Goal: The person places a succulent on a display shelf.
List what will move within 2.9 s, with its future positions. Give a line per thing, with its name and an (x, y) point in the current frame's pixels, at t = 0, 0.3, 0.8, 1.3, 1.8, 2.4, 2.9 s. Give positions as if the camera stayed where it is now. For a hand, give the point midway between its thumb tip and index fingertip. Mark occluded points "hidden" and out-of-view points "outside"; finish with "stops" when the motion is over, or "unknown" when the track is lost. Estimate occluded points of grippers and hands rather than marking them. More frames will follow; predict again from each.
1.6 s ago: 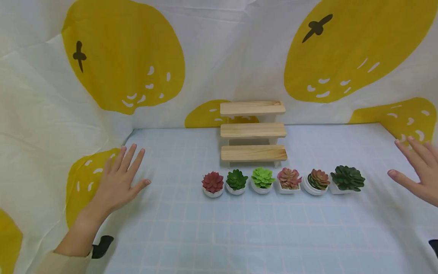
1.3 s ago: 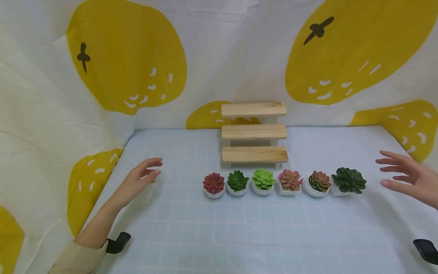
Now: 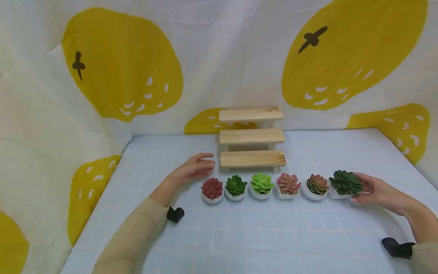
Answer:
large dark green succulent in square white pot: (345, 184) (345, 185) (345, 184) (349, 164) (333, 141) (307, 116) (284, 105)
left hand: (211, 160) (219, 159) stops
right hand: (353, 188) (351, 187) (353, 186) (353, 169) (338, 145) (312, 120) (293, 106)

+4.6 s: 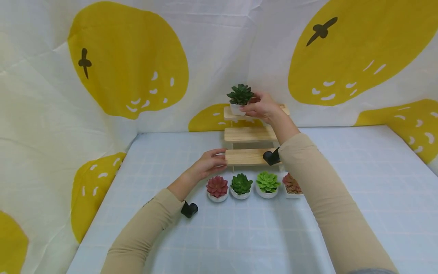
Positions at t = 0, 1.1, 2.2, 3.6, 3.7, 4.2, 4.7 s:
right hand: (242, 101) (260, 100) (314, 116) (340, 177) (338, 179) (329, 187) (325, 187)

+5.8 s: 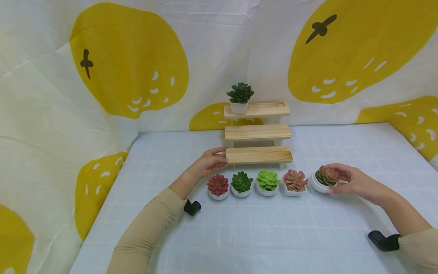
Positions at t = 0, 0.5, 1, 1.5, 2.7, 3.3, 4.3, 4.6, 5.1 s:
red-green succulent in round white pot: (324, 179) (325, 173) (326, 160) (323, 144) (300, 110) (284, 100) (271, 100) stops
right hand: (328, 179) (328, 173) (328, 161) (327, 145) (302, 110) (284, 100) (271, 97) (270, 96) (274, 96)

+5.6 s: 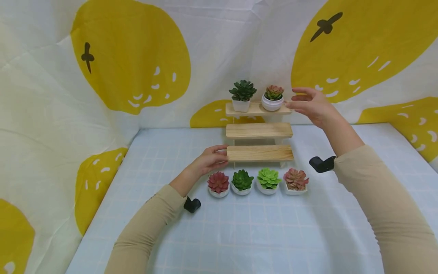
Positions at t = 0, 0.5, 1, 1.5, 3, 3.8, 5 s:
pink succulent in square white pot: (296, 181) (296, 181) (296, 181) (296, 181) (297, 180) (289, 143) (246, 122)
right hand: (289, 95) (298, 112) (301, 141) (306, 166) (301, 183) (292, 147) (250, 124)

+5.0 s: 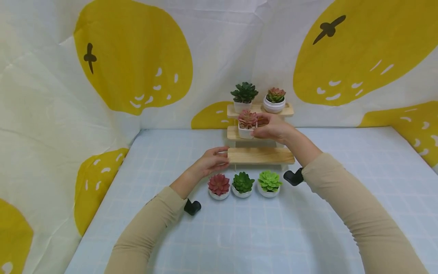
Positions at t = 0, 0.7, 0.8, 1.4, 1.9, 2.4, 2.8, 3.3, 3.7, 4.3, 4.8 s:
lime green succulent in round white pot: (269, 183) (269, 183) (269, 183) (269, 183) (269, 183) (269, 183) (269, 183) (269, 183) (268, 182) (272, 175) (281, 150)
right hand: (251, 126) (250, 125) (251, 125) (256, 124) (269, 132) (280, 158) (280, 172) (272, 184) (269, 185) (273, 176) (281, 151)

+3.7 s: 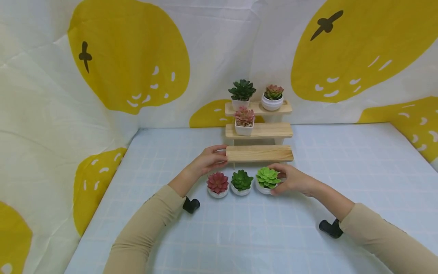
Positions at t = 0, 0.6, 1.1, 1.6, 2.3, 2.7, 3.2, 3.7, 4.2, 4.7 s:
lime green succulent in round white pot: (267, 180) (271, 173) (279, 148) (279, 125) (274, 122) stops
right hand: (268, 183) (272, 174) (280, 149) (279, 126) (274, 123) (273, 123) (277, 122) (290, 128) (290, 142) (268, 166)

